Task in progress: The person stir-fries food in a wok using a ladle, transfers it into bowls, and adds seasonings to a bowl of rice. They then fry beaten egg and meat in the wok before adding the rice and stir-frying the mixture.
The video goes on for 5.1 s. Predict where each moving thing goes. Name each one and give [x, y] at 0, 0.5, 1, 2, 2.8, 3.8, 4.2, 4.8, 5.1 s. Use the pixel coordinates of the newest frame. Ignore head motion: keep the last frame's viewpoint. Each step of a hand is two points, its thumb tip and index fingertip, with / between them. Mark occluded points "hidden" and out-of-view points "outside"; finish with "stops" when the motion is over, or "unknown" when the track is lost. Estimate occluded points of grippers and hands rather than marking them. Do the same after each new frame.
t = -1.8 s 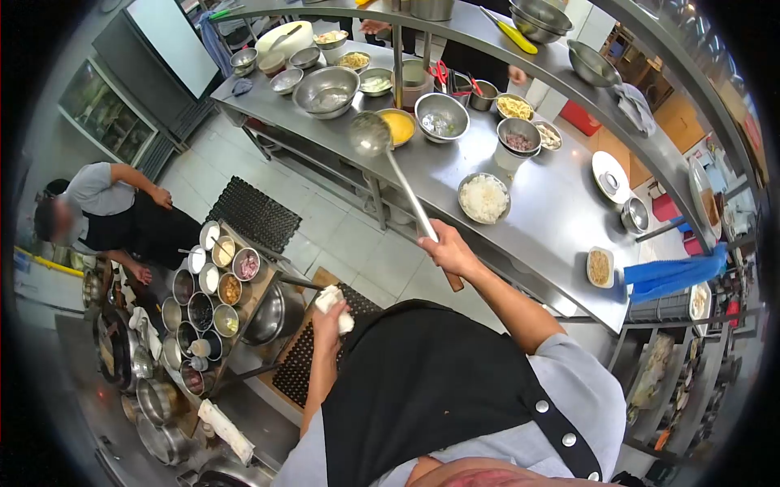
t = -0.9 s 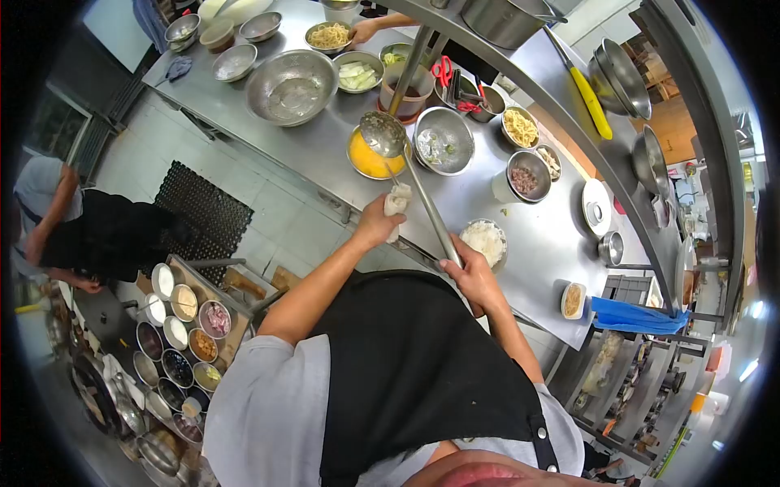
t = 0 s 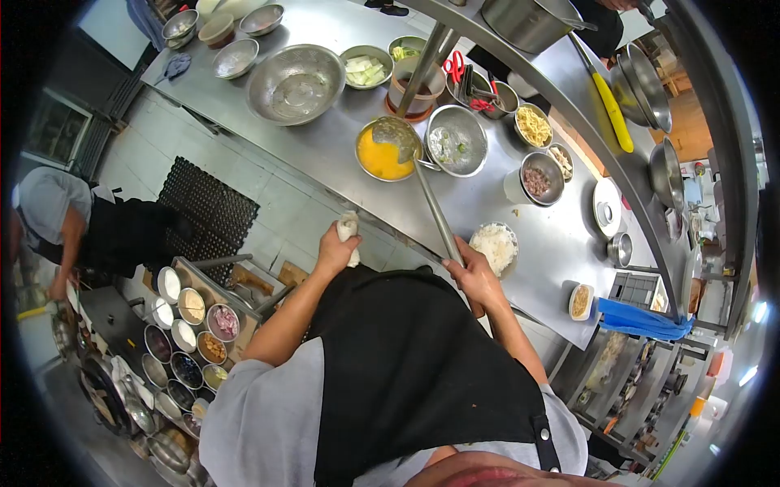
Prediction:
long steel ladle with wooden handle: [427, 191] [417, 203] [416, 204] [410, 209] [439, 218] [411, 321] [313, 459] outside outside
crumpled white cloth: [349, 231] [332, 231] [332, 230] [329, 266] [324, 308] [358, 404] [359, 447] [363, 479] [380, 485]
left hand: [359, 234]/[348, 222] [343, 235]/[333, 224] [342, 231]/[331, 222] [331, 267]/[326, 263] [336, 308]/[323, 302] [358, 399]/[357, 403] [363, 444]/[361, 444] [363, 477]/[363, 476] [371, 482]/[373, 482]
right hand: [448, 261]/[453, 237] [440, 255]/[432, 246] [453, 251]/[437, 246] [455, 246]/[436, 242] [478, 251]/[457, 246] [451, 337]/[438, 328] [356, 466]/[347, 457] outside outside

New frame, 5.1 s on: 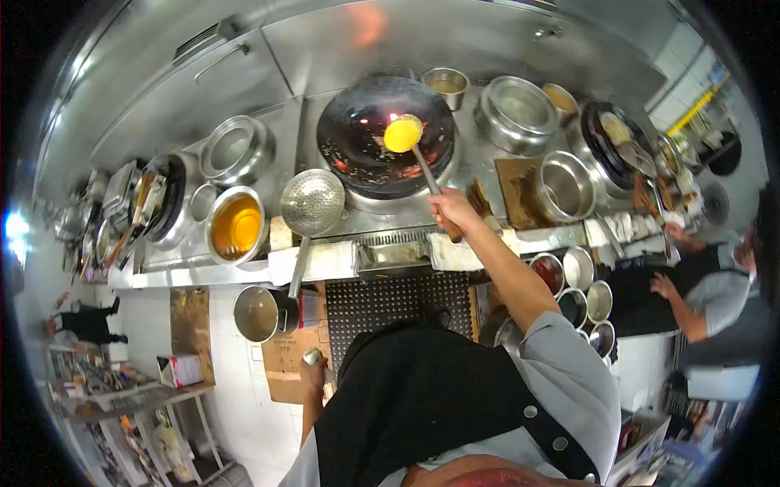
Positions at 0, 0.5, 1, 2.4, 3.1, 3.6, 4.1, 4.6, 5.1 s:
long steel ladle with wooden handle: [425, 170] [420, 167] [390, 177] [400, 168] [400, 184] [395, 167] [405, 178] [401, 175] [420, 162]
crumpled white cloth: [312, 358] [301, 312] [300, 273] [297, 259] [290, 265] [299, 269] [299, 268] [336, 235] [366, 235]
left hand: [326, 356]/[321, 353] [315, 315]/[306, 306] [307, 280]/[301, 269] [305, 261]/[298, 252] [300, 268]/[295, 263] [308, 273]/[302, 265] [307, 270]/[301, 263] [345, 230]/[347, 228] [378, 234]/[376, 228]
right hand: [428, 195]/[431, 197] [415, 198]/[422, 181] [386, 205]/[389, 189] [403, 198]/[404, 171] [415, 234]/[413, 205] [403, 201]/[403, 169] [387, 210]/[391, 189] [414, 219]/[420, 191] [441, 198]/[438, 170]

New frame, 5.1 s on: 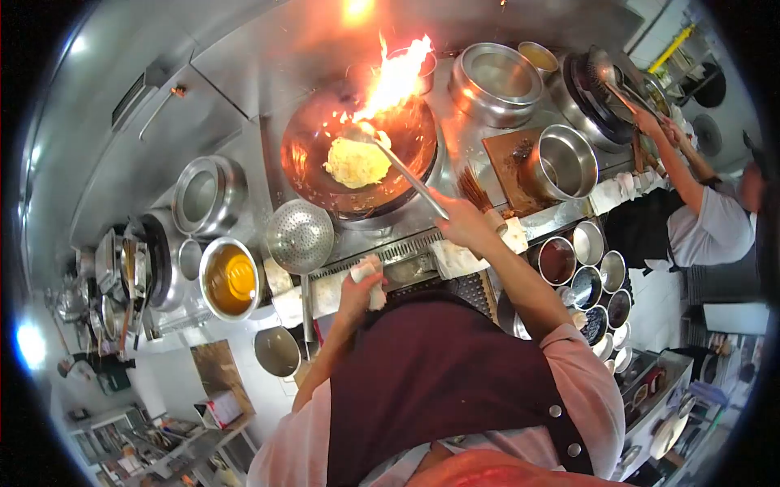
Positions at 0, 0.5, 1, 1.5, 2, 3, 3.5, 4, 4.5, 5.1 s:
long steel ladle with wooden handle: [407, 174] [476, 203] [482, 232] stops
crumpled white cloth: [368, 275] [346, 288] [410, 363] [460, 471] [479, 485] [469, 477] [441, 429] [364, 336] [334, 366] [332, 338]
small steel meat bowl: hidden hidden hidden outside outside outside outside [583, 275] [358, 135] [338, 111]
left hand: [381, 273]/[376, 264] [355, 293]/[355, 280] [404, 374]/[414, 364] [450, 478]/[460, 470] outside/[480, 483] [464, 484]/[471, 474] [443, 438]/[447, 427] [377, 345]/[375, 334] [345, 357]/[342, 352] [337, 331]/[336, 326]
right hand: [441, 219]/[432, 186] [482, 254]/[486, 237] [481, 385]/[485, 380] outside outside outside outside [588, 302]/[598, 282] [380, 134]/[369, 110] [362, 102]/[348, 81]

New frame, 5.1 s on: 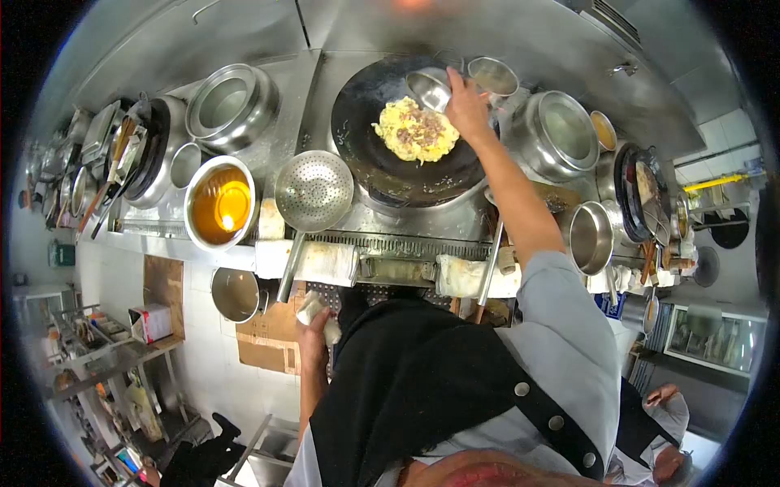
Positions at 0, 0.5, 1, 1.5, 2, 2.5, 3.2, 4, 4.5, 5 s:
long steel ladle with wooden handle: [492, 253] [492, 253] [492, 253] [492, 253] [492, 253] [492, 253] [492, 253] [488, 264] [495, 234] [428, 171]
crumpled white cloth: [314, 312] [376, 199] [351, 253] [362, 309] [389, 298] [338, 293] [333, 226] [323, 265] [365, 191] [366, 195]
large black wok: [414, 129] [415, 126] [402, 170] [401, 201] [419, 206] [392, 189] [403, 145] [374, 172] [411, 119] [410, 123]
small steel meat bowl: [430, 90] [438, 72] [471, 222] [425, 485] outside hidden hidden hidden hidden hidden
left hand: [324, 306]/[322, 300] [375, 172]/[387, 184] [362, 245]/[362, 244] [376, 302]/[380, 305] [399, 296]/[401, 303] [352, 278]/[360, 280] [337, 212]/[340, 213] [336, 249]/[332, 250] [374, 179]/[375, 181] [373, 186]/[374, 190]
right hand: [454, 94]/[452, 67] [466, 94]/[474, 55] [489, 247]/[517, 223] outside outside [389, 459]/[389, 455] [426, 390]/[425, 390] [481, 319]/[474, 318] [463, 305]/[468, 290] [427, 219]/[427, 204]

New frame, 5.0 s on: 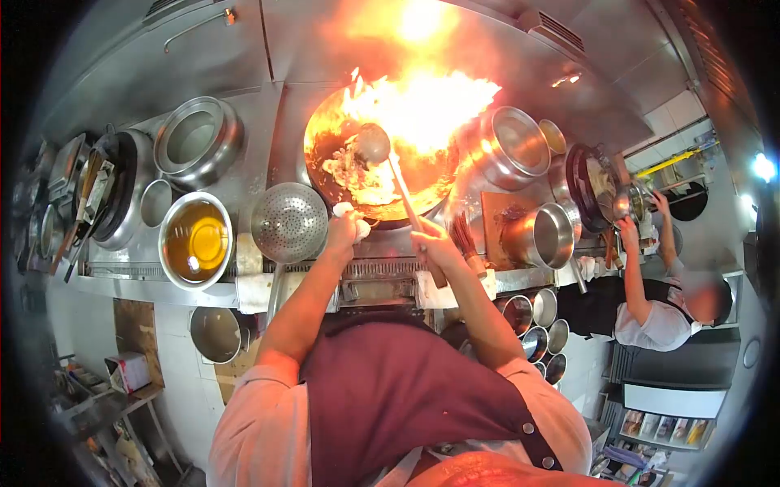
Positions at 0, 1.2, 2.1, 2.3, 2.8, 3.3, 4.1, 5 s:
long steel ladle with wooden handle: [403, 195] [471, 245] [481, 264] [473, 265] [499, 257] [511, 256] [417, 310] [421, 351]
crumpled white cloth: [351, 220] [291, 282] [320, 236] [342, 256] [348, 208] [358, 267] [334, 373] [291, 377]
large black wok: [380, 152] [359, 207] [370, 175] [396, 193] [379, 156] [385, 190] [384, 270] [384, 270]
left hand: [357, 212]/[359, 215] [301, 267]/[299, 267] [327, 228]/[325, 229] [349, 246]/[347, 245] [353, 200]/[349, 201] [364, 256]/[360, 255] [340, 372]/[342, 364] [301, 385]/[298, 377]
right hand: [412, 237]/[409, 223] [447, 309]/[450, 314] [452, 325]/[451, 329] [451, 327]/[451, 331] [474, 317]/[472, 321] [498, 316]/[496, 316] [427, 361]/[435, 330] [399, 483]/[399, 478]

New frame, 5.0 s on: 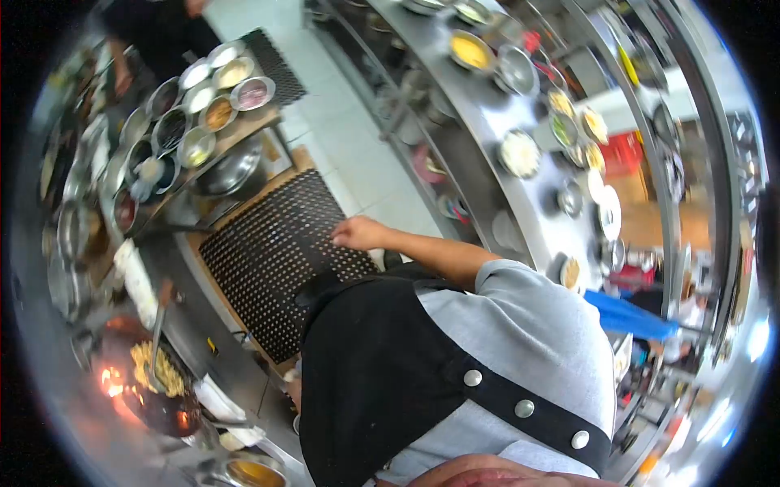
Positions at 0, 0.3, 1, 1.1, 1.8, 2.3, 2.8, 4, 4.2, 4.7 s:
long steel ladle with wooden handle: [156, 338] [156, 338] [156, 338] [156, 338] [147, 321] [163, 339] [169, 336] stops
crumpled white cloth: [292, 376] [311, 289] [336, 279] [301, 328] [145, 414] [184, 473] [356, 395] [312, 419] [327, 414] [308, 374]
steel rice bowl: [519, 153] [519, 153] [368, 246] [324, 286] [130, 422] [146, 454] [333, 411] [285, 414] [302, 413] [277, 381]
seasoning shaker bottle: [150, 172] [150, 172] [150, 172] [150, 172] [150, 172] [150, 172] [154, 169] [129, 347] [127, 338] [125, 223]
left hand: [294, 366]/[293, 365] [322, 286]/[315, 280] [353, 275]/[340, 260] [319, 321]/[303, 304] [154, 414]/[144, 418] [176, 458]/[188, 471] [344, 404]/[344, 402] [302, 417]/[301, 418] [315, 415]/[316, 416] [293, 376]/[294, 377]
right hand: [340, 235]/[338, 231] [515, 173]/[504, 176] [398, 232]/[398, 236] [349, 267]/[351, 267] [170, 315]/[164, 304] [168, 332]/[155, 325] [152, 182]/[148, 157] [133, 352]/[121, 352] [132, 347]/[119, 344] [125, 238]/[106, 220]

